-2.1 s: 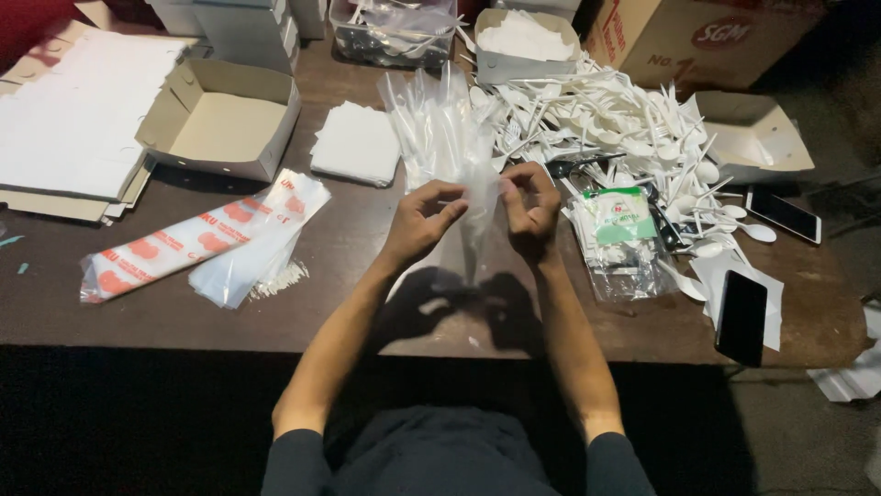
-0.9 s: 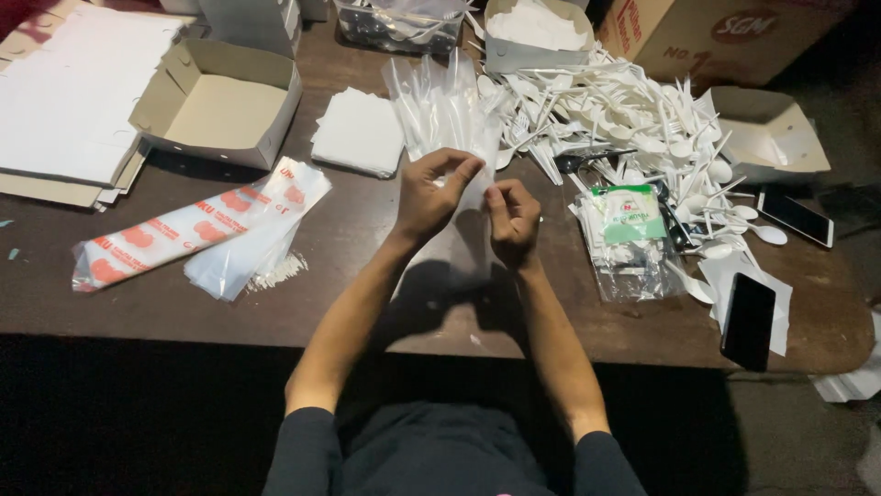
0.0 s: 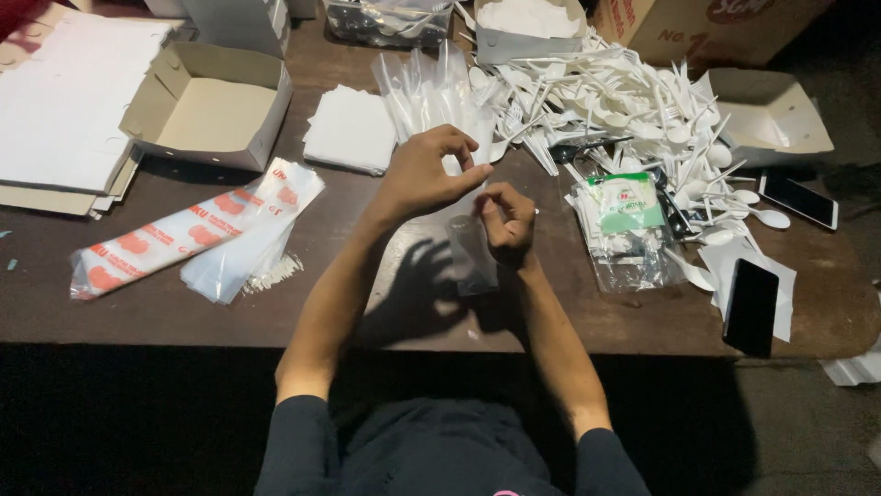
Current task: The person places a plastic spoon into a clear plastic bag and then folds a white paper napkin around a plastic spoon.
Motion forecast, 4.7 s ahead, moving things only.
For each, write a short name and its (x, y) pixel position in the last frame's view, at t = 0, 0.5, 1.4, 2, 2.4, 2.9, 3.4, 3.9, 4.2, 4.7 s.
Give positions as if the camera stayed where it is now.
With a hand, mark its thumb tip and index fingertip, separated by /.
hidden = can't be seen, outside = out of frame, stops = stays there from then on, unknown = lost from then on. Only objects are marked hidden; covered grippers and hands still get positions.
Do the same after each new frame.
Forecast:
clear plastic bag with napkin-wrapped cutlery: (474, 234) (478, 213) (477, 215) (478, 223) (473, 225) (472, 238) (452, 218) (467, 120) (458, 96) (480, 138)
left hand: (489, 168)/(466, 175) (478, 186)/(460, 132) (474, 185)/(477, 170) (454, 185)/(466, 176) (462, 186)/(460, 172) (463, 182)/(459, 178) (440, 177)/(435, 171) (439, 206)/(438, 187) (447, 216)/(445, 195) (453, 214)/(446, 189)
right hand: (480, 194)/(475, 206) (507, 180)/(497, 188) (499, 187)/(500, 184) (510, 201)/(496, 191) (496, 189)/(499, 182) (485, 191)/(482, 179) (440, 229)/(444, 188) (465, 129)/(470, 104) (453, 118)/(472, 95) (480, 128)/(508, 115)

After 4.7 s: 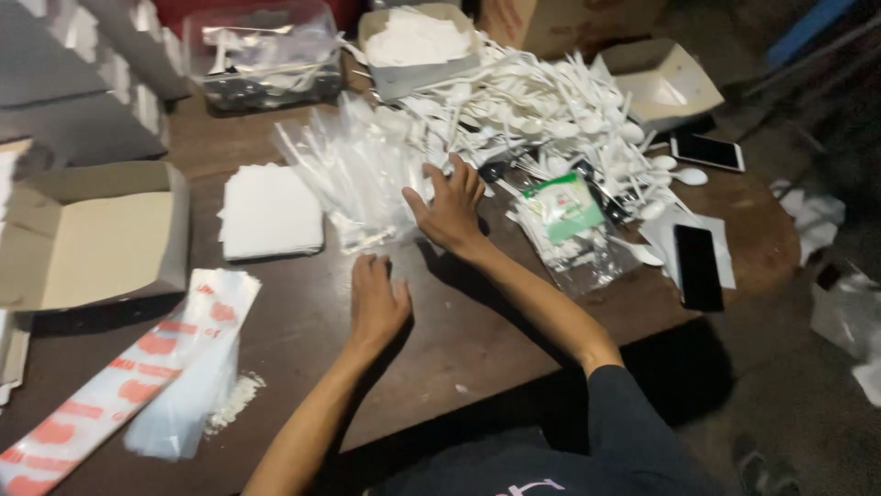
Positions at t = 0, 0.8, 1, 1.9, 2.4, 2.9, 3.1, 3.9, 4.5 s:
white plastic spoon: (639, 251) (623, 252) (626, 251) (596, 238) (408, 322) (400, 327) stops
white plastic fork: hidden hidden hidden hidden hidden hidden hidden (639, 212) (666, 205)
left hand: (403, 282)/(388, 259) (611, 298)/(611, 254) (601, 301)/(605, 258) (547, 249)/(543, 237) (417, 337)/(402, 335) (410, 337)/(406, 329) (419, 325)/(402, 336) (603, 267)/(612, 227) (588, 269)/(598, 234)
right hand: (403, 192)/(427, 168) (635, 263)/(632, 250) (636, 266)/(641, 254) (600, 246)/(610, 236) (418, 324)/(411, 313) (411, 327)/(395, 325) (422, 307)/(403, 295) (636, 216)/(641, 205) (653, 210)/(658, 200)

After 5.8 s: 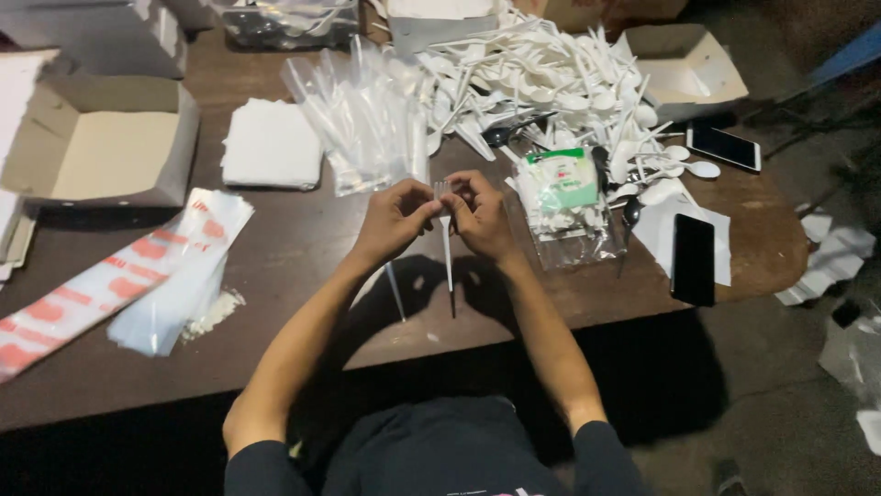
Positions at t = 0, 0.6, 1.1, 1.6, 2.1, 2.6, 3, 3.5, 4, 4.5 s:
white plastic fork: (446, 234) (389, 267) (384, 269) (387, 263) stops
empty clear plastic bag: hidden hidden hidden hidden (201, 273) (229, 238) (376, 193) (417, 202) stops
left hand: (441, 203)/(436, 198) (376, 240)/(369, 236) (374, 240)/(368, 238) (253, 248)/(245, 247) (192, 301)/(190, 297) (171, 256)/(157, 252) (319, 198)/(310, 195) (353, 205)/(352, 195) (535, 260)/(535, 236) (575, 284)/(584, 245)
right hand: (446, 192)/(448, 181) (379, 245)/(381, 226) (377, 244)/(381, 235) (295, 251)/(299, 242) (221, 303)/(201, 285) (240, 223)/(235, 211) (417, 177)/(412, 157) (522, 173)/(525, 168) (604, 259)/(603, 257) (610, 247)/(609, 229)

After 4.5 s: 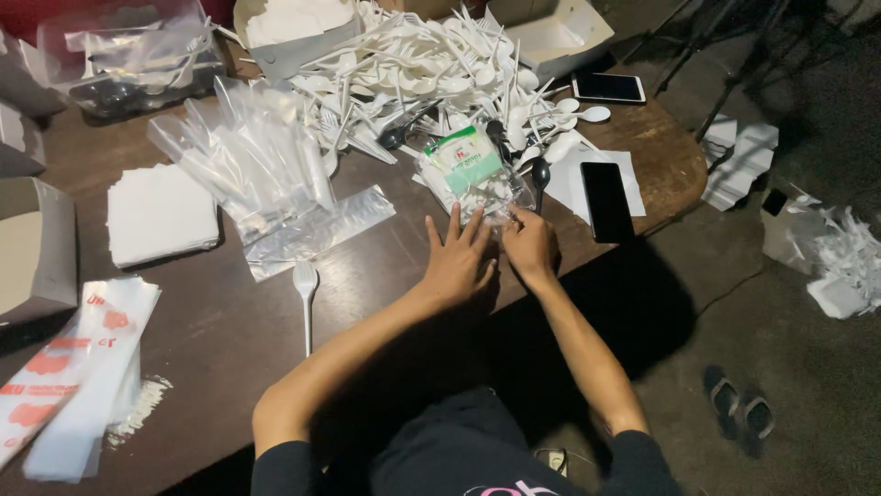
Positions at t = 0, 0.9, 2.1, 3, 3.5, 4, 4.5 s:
paper-wrapped toothpick: hidden (513, 206) (356, 234) hidden hidden hidden (363, 243)
left hand: (490, 268)/(488, 229) (495, 267)/(485, 218) (239, 280)/(236, 277) (174, 251)/(180, 245) (157, 247)/(134, 228) (136, 252)/(89, 238) (131, 242)/(46, 228)
right hand: (512, 223)/(506, 206) (532, 221)/(530, 225) (348, 235)/(357, 229) (213, 240)/(211, 233) (202, 218)/(196, 209) (184, 199)/(179, 193) (171, 173)/(160, 174)

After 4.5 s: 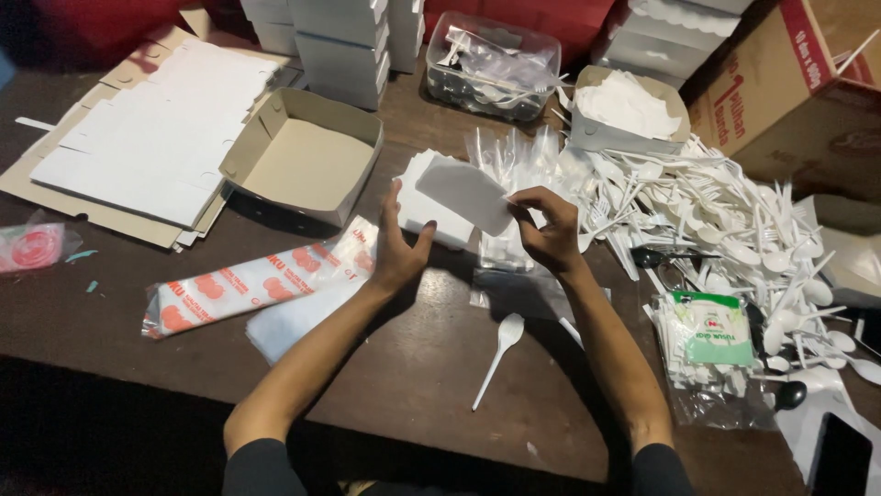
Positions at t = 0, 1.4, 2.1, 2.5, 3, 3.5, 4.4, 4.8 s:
white plastic spoon: (500, 354) (495, 370) (497, 334) (498, 331) (556, 368) (544, 365) (532, 363) (536, 362)
white plastic fork: (500, 354) (495, 370) (497, 334) (498, 332) (556, 368) (544, 365) (532, 363) (536, 362)
white paper napkin: (465, 193) (559, 380) (541, 384) (546, 391) (557, 407) (545, 391) stops
left hand: (432, 225)/(397, 182) (529, 358)/(527, 338) (511, 360)/(491, 349) (509, 357)/(490, 343) (556, 392)/(541, 372) (551, 385)/(537, 370) (540, 345)/(526, 328) (547, 354)/(530, 335)
right hand: (512, 203)/(510, 202) (610, 402)/(612, 400) (548, 377)/(561, 371) (583, 364)/(588, 369) (584, 384)/(585, 372) (560, 376)/(562, 367) stops

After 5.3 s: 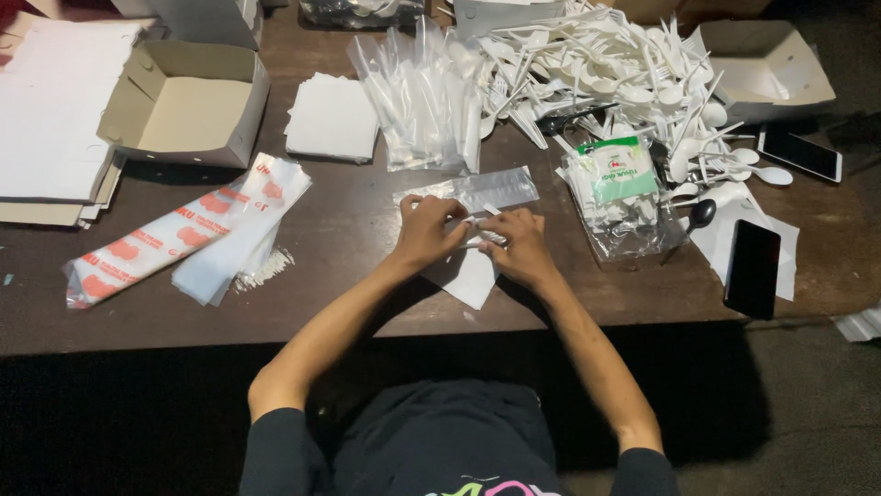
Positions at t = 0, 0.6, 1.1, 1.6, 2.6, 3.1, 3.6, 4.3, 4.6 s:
white paper napkin: (465, 262) (472, 264) (474, 266) (473, 269) (470, 267) (468, 253) (468, 241) (466, 241) (464, 248)
left hand: (468, 226)/(464, 215) (474, 248)/(475, 234) (474, 258)/(469, 246) (472, 260)/(469, 248) (464, 245)/(464, 233) (451, 242)/(456, 225) (447, 231)/(453, 215) (468, 232)/(473, 220) (469, 235)/(476, 229)
right hand: (479, 248)/(477, 230) (488, 245)/(482, 225) (499, 231)/(501, 224) (479, 243)/(477, 234) (475, 244)/(476, 226) (491, 245)/(488, 227) (508, 231)/(498, 219) (498, 239)/(484, 234) (493, 237)/(483, 237)

